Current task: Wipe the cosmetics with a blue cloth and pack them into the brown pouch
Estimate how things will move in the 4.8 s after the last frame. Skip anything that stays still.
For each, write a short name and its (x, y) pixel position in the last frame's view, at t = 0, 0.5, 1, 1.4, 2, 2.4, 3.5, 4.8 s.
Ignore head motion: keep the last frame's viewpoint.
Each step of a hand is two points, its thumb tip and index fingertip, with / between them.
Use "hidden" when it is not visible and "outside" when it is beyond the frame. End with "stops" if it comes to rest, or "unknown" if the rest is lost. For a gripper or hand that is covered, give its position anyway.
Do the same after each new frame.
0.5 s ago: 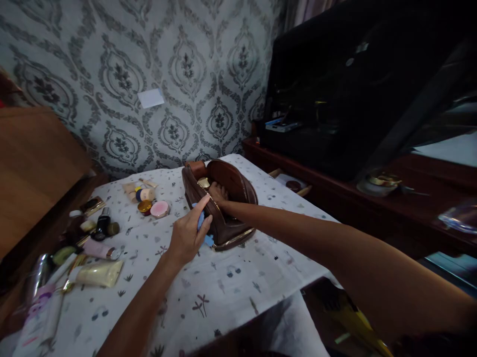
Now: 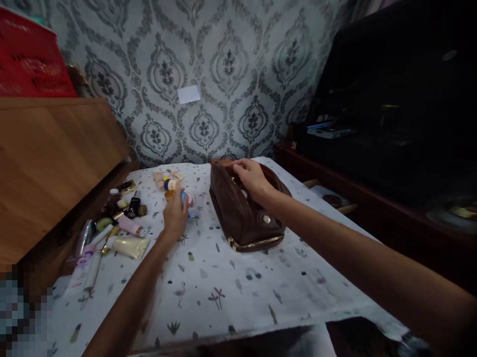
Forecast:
blue cloth: (186, 203) (164, 209) (168, 205) (168, 213) (180, 228) (187, 227) (182, 226) (181, 225)
red jar with gold lid: (169, 195) (169, 195) (173, 201) (175, 208) (189, 224) (193, 223) (193, 223) (192, 226)
left hand: (185, 197)/(183, 189) (161, 192)/(159, 193) (176, 202)/(170, 197) (174, 201)/(172, 202) (188, 210)/(188, 213) (188, 211)/(189, 210) (192, 238)/(189, 214) (176, 227)/(192, 215)
right hand: (235, 166)/(229, 166) (186, 229)/(177, 229) (195, 226)/(187, 226) (195, 227)/(187, 226) (190, 236)/(183, 215) (190, 232)/(186, 215) (189, 233)/(192, 220) (188, 235)/(189, 223)

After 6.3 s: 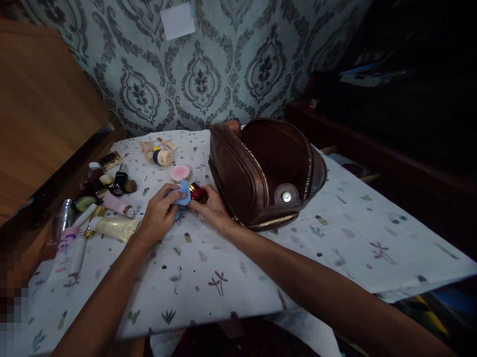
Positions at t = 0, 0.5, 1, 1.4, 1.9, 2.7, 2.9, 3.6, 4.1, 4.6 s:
blue cloth: (183, 195) (172, 204) (170, 204) (171, 201) (172, 199) (172, 211) (170, 213) (168, 201) (183, 197) (172, 199)
red jar with gold lid: (198, 193) (192, 190) (186, 204) (183, 210) (192, 198) (188, 194) (186, 195) (185, 199) (196, 194) (196, 193)
left hand: (174, 203)/(187, 199) (168, 202)/(176, 195) (166, 206)/(178, 197) (164, 206)/(179, 195) (173, 199)/(179, 190) (175, 189)/(182, 190) (172, 187)/(181, 192) (184, 199)/(181, 188) (188, 204)/(194, 197) (178, 200)/(183, 200)
right hand: (185, 200)/(197, 194) (184, 197)/(191, 192) (175, 216)/(180, 202) (175, 215)/(186, 214) (180, 206)/(188, 190) (183, 197)/(186, 186) (183, 196)/(186, 189) (189, 190)/(182, 194) (193, 185)/(192, 191) (205, 185)/(190, 195)

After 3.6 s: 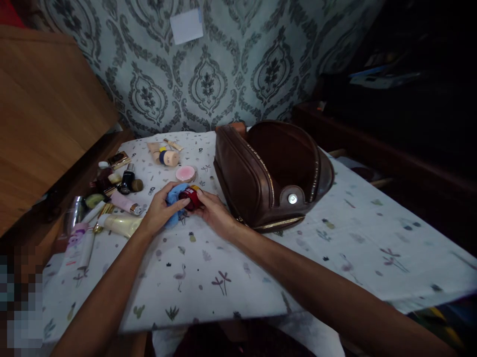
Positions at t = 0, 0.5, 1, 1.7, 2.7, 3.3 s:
blue cloth: (174, 200) (188, 196) (178, 198) (176, 204) (251, 191) (266, 201)
red jar with gold lid: (191, 198) (202, 194) (202, 193) (195, 191) (299, 125) (265, 178)
left hand: (190, 199)/(187, 187) (193, 203)/(199, 197) (184, 199)/(188, 200) (184, 195)/(183, 191) (264, 150)/(263, 160) (268, 187)/(278, 180)
right hand: (195, 190)/(187, 194) (199, 185)/(197, 191) (210, 185)/(196, 195) (194, 188)/(198, 184) (284, 137)/(286, 111) (248, 162)/(255, 154)

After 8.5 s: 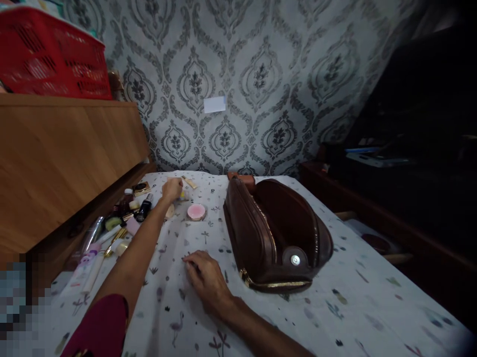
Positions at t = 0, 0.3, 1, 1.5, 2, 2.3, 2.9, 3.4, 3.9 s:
blue cloth: hidden hidden (189, 227) (190, 243) (186, 248) (183, 256) (185, 260) (182, 253) (194, 249)
small yellow bottle with pale cap: (182, 194) (181, 212) (190, 227) (200, 246) (202, 246) (204, 245) (205, 245) (204, 245) (208, 247)
left hand: (185, 191)/(182, 186) (187, 207)/(185, 201) (192, 231)/(192, 222) (190, 226)/(187, 234) (197, 236)/(196, 237) (193, 249)/(197, 234) (188, 261)/(199, 258) (182, 254)/(183, 254) (203, 237)/(200, 231)
right hand: (189, 266)/(181, 266) (190, 265)/(181, 264) (198, 257)/(192, 251) (197, 259)/(197, 238) (198, 252)/(203, 241) (200, 248)/(202, 240) (203, 249)/(203, 239) stops

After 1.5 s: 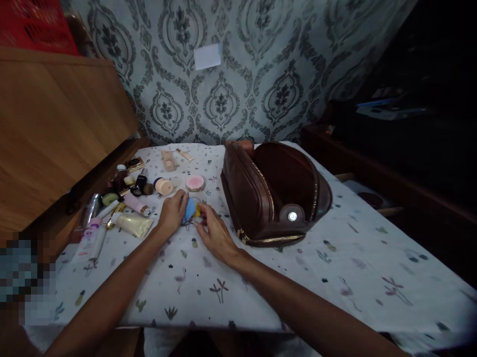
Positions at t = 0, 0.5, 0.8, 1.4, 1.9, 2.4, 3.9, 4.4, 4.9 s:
blue cloth: (189, 210) (185, 215) (183, 222) (185, 226) (182, 220) (193, 215) (180, 227) (186, 226) (182, 226)
small yellow bottle with pale cap: (198, 210) (200, 210) (201, 208) (202, 208) (202, 209) (206, 210) (190, 216) (196, 213) (195, 208)
left hand: (188, 195)/(186, 203) (195, 203)/(194, 204) (192, 216)/(196, 202) (188, 226)/(198, 223) (182, 221)/(183, 221) (201, 204)/(198, 199) (194, 199)/(188, 206) (195, 200)/(192, 208) (194, 196)/(195, 204)
right hand: (197, 224)/(195, 205) (197, 218)/(202, 207) (200, 214)/(201, 207) (202, 215)/(202, 206) (201, 217)/(202, 206) (203, 218)/(200, 206) (196, 225)/(190, 215) (194, 217)/(200, 212) (197, 216)/(202, 205)

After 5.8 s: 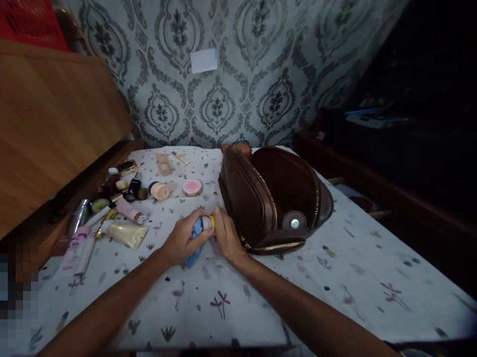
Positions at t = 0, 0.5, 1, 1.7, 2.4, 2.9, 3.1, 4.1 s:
blue cloth: (195, 241) (188, 241) (188, 238) (190, 242) (194, 242) (197, 241) (198, 241) (264, 286)
small yellow bottle with pale cap: (209, 223) (206, 215) (205, 217) (209, 225) (206, 226) (208, 222) (209, 214) (315, 195)
left hand: (211, 228)/(208, 222) (202, 208)/(200, 217) (202, 214)/(201, 212) (206, 225)/(206, 216) (205, 220)/(202, 217) (206, 220)/(202, 215) (204, 210)/(200, 209) (307, 252)/(293, 224)
right hand: (209, 221)/(204, 218) (206, 217)/(205, 210) (210, 208)/(205, 212) (207, 206)/(207, 217) (207, 210)/(206, 220) (205, 210)/(205, 214) (205, 210)/(205, 207) (322, 194)/(308, 181)

